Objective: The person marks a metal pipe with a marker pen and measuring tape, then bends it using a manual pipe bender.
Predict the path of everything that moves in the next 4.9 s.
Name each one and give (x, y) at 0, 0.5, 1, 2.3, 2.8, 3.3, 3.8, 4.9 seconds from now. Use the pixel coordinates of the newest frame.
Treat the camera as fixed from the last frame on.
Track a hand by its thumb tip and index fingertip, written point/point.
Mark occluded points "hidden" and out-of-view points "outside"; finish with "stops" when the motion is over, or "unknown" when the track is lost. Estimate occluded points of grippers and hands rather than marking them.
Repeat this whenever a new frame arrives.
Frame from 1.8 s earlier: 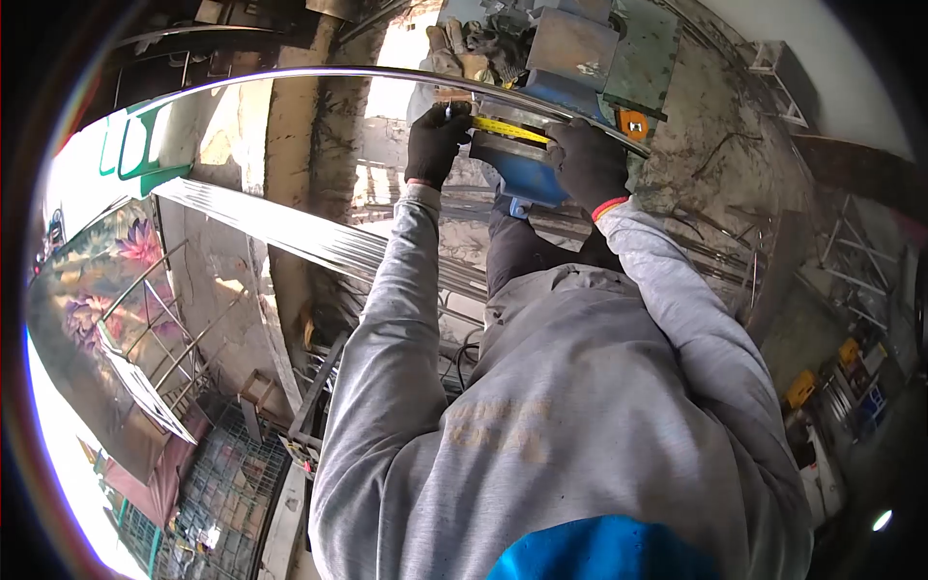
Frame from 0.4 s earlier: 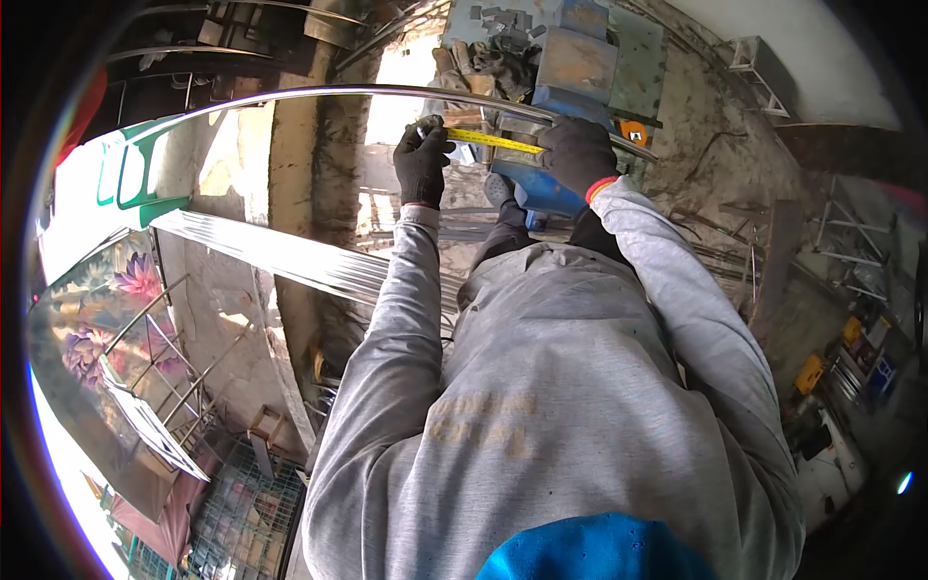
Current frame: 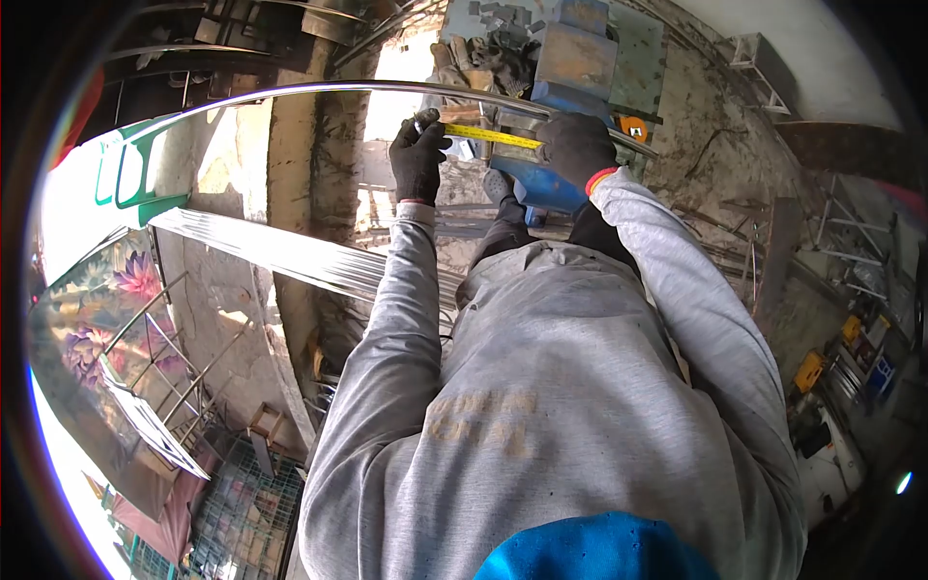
white marker pen: (418, 126) (351, 140) (428, 181) (477, 148) stops
left hand: (438, 124)/(436, 115) (370, 148)/(360, 130) (422, 172)/(434, 154) (502, 152)/(498, 141) (502, 154)/(500, 143) (503, 151)/(502, 142) (502, 156)/(506, 147) (498, 165)/(501, 149)

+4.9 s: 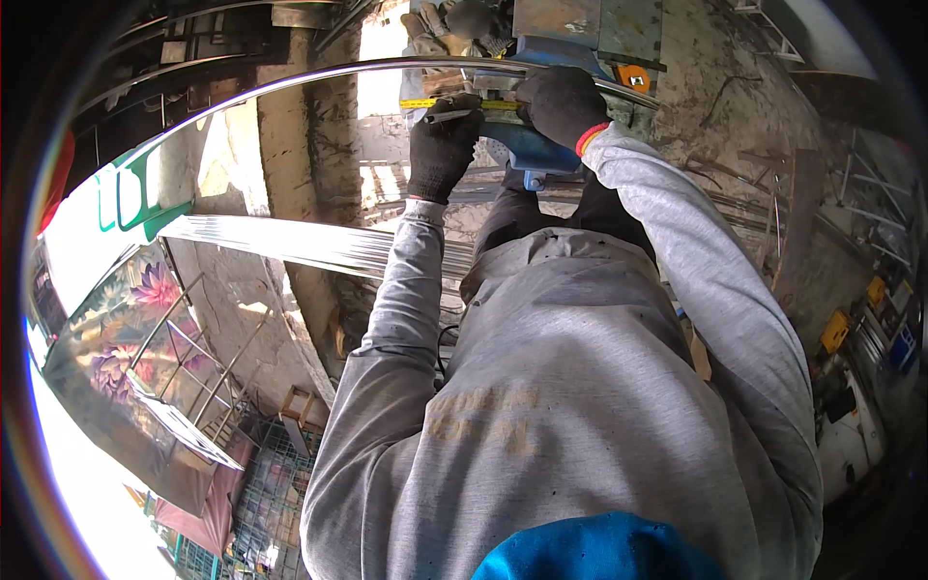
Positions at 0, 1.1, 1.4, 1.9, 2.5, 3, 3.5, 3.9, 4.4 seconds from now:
white marker pen: (451, 115) (355, 193) (371, 195) (375, 194) (386, 184) (401, 173) (440, 144) (448, 143) (456, 143)
left hand: (479, 133)/(479, 115) (363, 166)/(365, 155) (378, 173)/(380, 161) (384, 173)/(385, 160) (394, 167)/(396, 154) (408, 158)/(414, 141) (455, 131)/(460, 115) (462, 130)/(467, 116) (472, 129)/(473, 116)

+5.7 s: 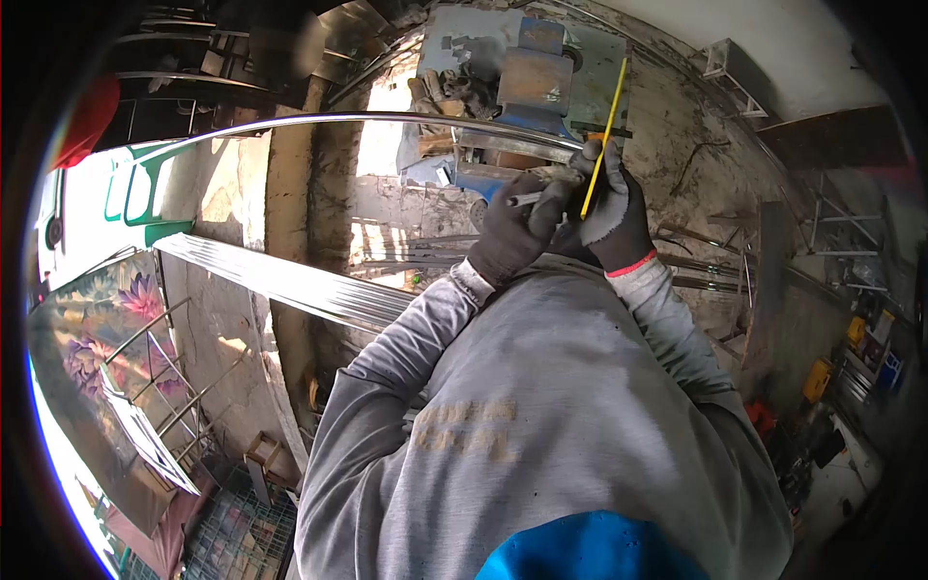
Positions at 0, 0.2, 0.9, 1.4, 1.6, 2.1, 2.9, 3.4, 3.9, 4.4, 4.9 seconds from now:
yellow measuring tape strip: (605, 138) (642, 165) (734, 162) (609, 105) (577, 101) (577, 121) hidden hidden hidden hidden hidden
white marker pen: (528, 197) (577, 209) (637, 167) (627, 102) hidden hidden hidden hidden hidden hidden hidden
long shiny steel pipe: (341, 116) (341, 116) (341, 116) (341, 116) (341, 116) (341, 116) (400, 118) (263, 144) (379, 154) (411, 137) (443, 148)
left hand: (560, 189)/(566, 190) (595, 219)/(594, 204) (617, 209)/(622, 197) (635, 120)/(621, 116) (648, 120)/(633, 114) (599, 293)/(591, 287) (592, 143)/(610, 161) (409, 189)/(421, 185) (472, 259)/(482, 256) (474, 242)/(484, 239) (489, 243)/(496, 236)
right hand: (616, 155)/(589, 154) (652, 180)/(628, 179) (719, 192)/(709, 183) (596, 159)/(591, 148) (606, 164)/(594, 154) (657, 135)/(649, 140) (501, 146)/(507, 138) (384, 152)/(381, 156) (385, 163)/(385, 168) (402, 148)/(404, 153) (407, 153)/(413, 156)

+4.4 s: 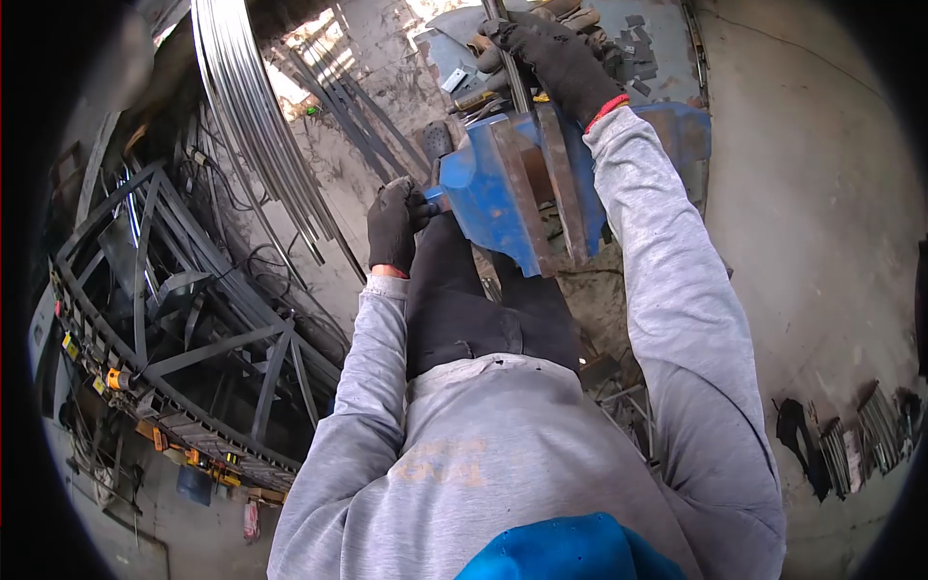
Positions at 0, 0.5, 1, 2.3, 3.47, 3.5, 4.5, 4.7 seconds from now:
long shiny steel pipe: (500, 26) (500, 70) (500, 72) (507, 80) (503, 59) (503, 59) (498, 41) (495, 37)
steel vise handle bar: (422, 200) (418, 198) (393, 149) (391, 142) (447, 241) (448, 240) (419, 202) (419, 202)
left hand: (402, 181)/(413, 187) (407, 174)/(418, 172) (370, 120)/(392, 118) (348, 122)/(390, 116) (474, 277)/(475, 260) (475, 275)/(476, 259) (458, 183)/(445, 170) (446, 189)/(435, 177)
right hand: (496, 35)/(483, 38) (489, 44)/(484, 53) (484, 56)/(487, 65) (490, 56)/(492, 63) (491, 56)/(489, 64) (491, 55)/(490, 64) (489, 53)/(486, 62) (483, 51)/(481, 61)

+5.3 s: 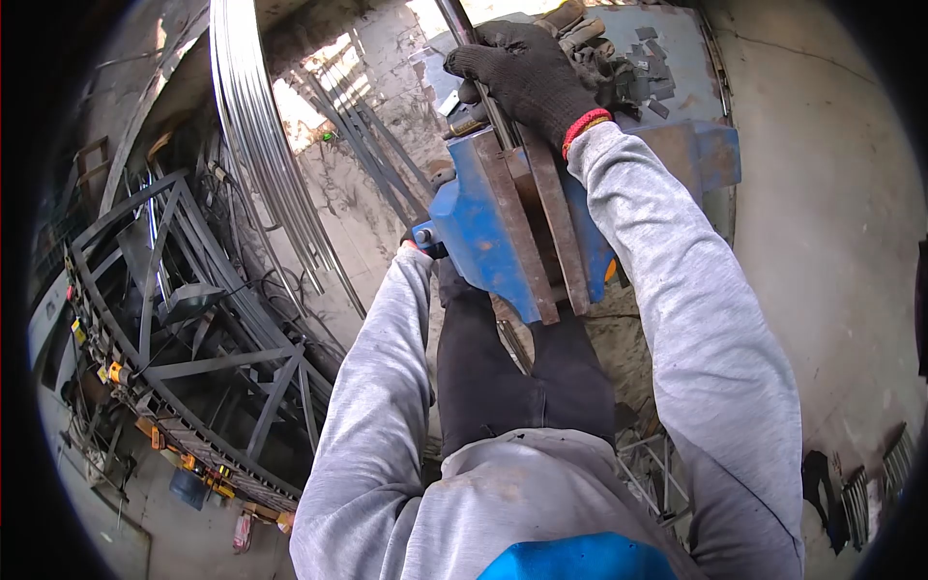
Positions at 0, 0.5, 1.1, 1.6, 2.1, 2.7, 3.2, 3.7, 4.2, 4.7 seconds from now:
long shiny steel pipe: (457, 23) (444, 1) (474, 70) stops
steel vise handle bar: (423, 236) (405, 235) (407, 244) (427, 313) (438, 292) hidden hidden (448, 295) (456, 290) (463, 260)
left hand: (462, 212)/(457, 198) (407, 207)/(433, 212) (379, 235)/(399, 224) (378, 243)/(404, 242) (413, 266)/(421, 267) (462, 366)/(466, 339) (484, 367)/(456, 346) (476, 330)/(471, 325) (485, 323)/(481, 315) (489, 285)/(484, 275)
right hand: (451, 56)/(458, 64) (446, 68)/(465, 35) (328, 265)/(332, 259) (442, 386)/(440, 321) (530, 285)/(526, 248) (512, 279)/(508, 243) (513, 281)/(508, 247) (521, 285)/(508, 251) (515, 280)/(546, 226) (504, 289)/(513, 241)

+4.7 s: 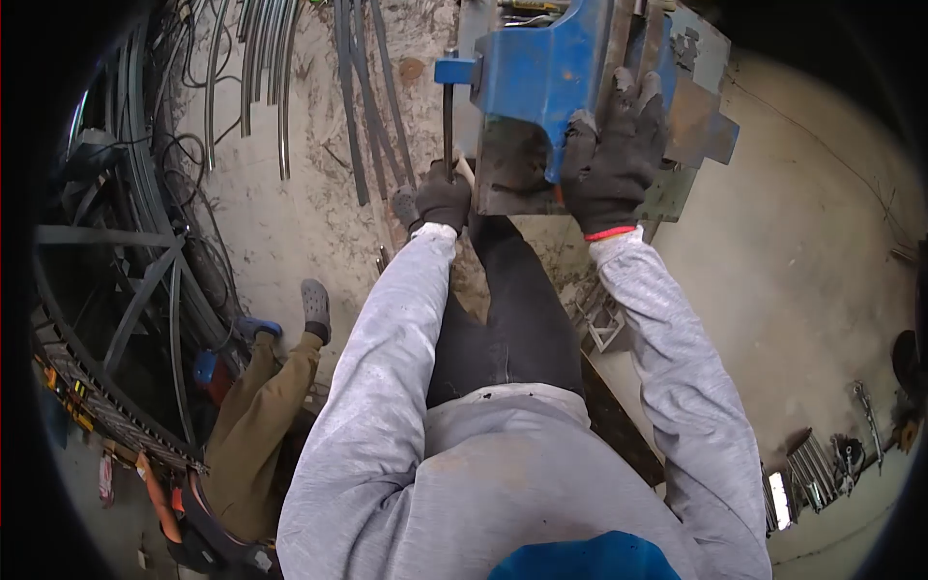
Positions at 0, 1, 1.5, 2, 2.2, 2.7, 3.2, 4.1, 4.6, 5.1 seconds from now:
steel vise handle bar: (448, 128) (443, 144) (443, 144) (443, 144) (443, 144) (443, 144) (443, 144) outside (457, 146) (457, 146)
short steel pipe: (633, 148) (633, 148) (633, 148) (633, 148) (633, 148) (633, 148) (633, 148) (615, 147) (606, 147) (656, 186)
left hand: (457, 171)/(452, 161) (494, 371)/(495, 371) (550, 317)/(547, 311) (456, 368)/(451, 359) (481, 393)/(469, 378) (496, 406)/(487, 397) (416, 336)/(417, 338) (416, 25)/(435, 40) (361, 364)/(358, 358) (400, 371)/(406, 371)
right hand: (573, 122)/(623, 74) (625, 279)/(639, 249) (638, 312)/(637, 300) (615, 297)/(612, 291) (613, 291)/(608, 287) (642, 255)/(636, 246) (683, 158)/(687, 153) (641, 107)/(688, 94) (608, 153)/(612, 151) (691, 188)/(678, 188)

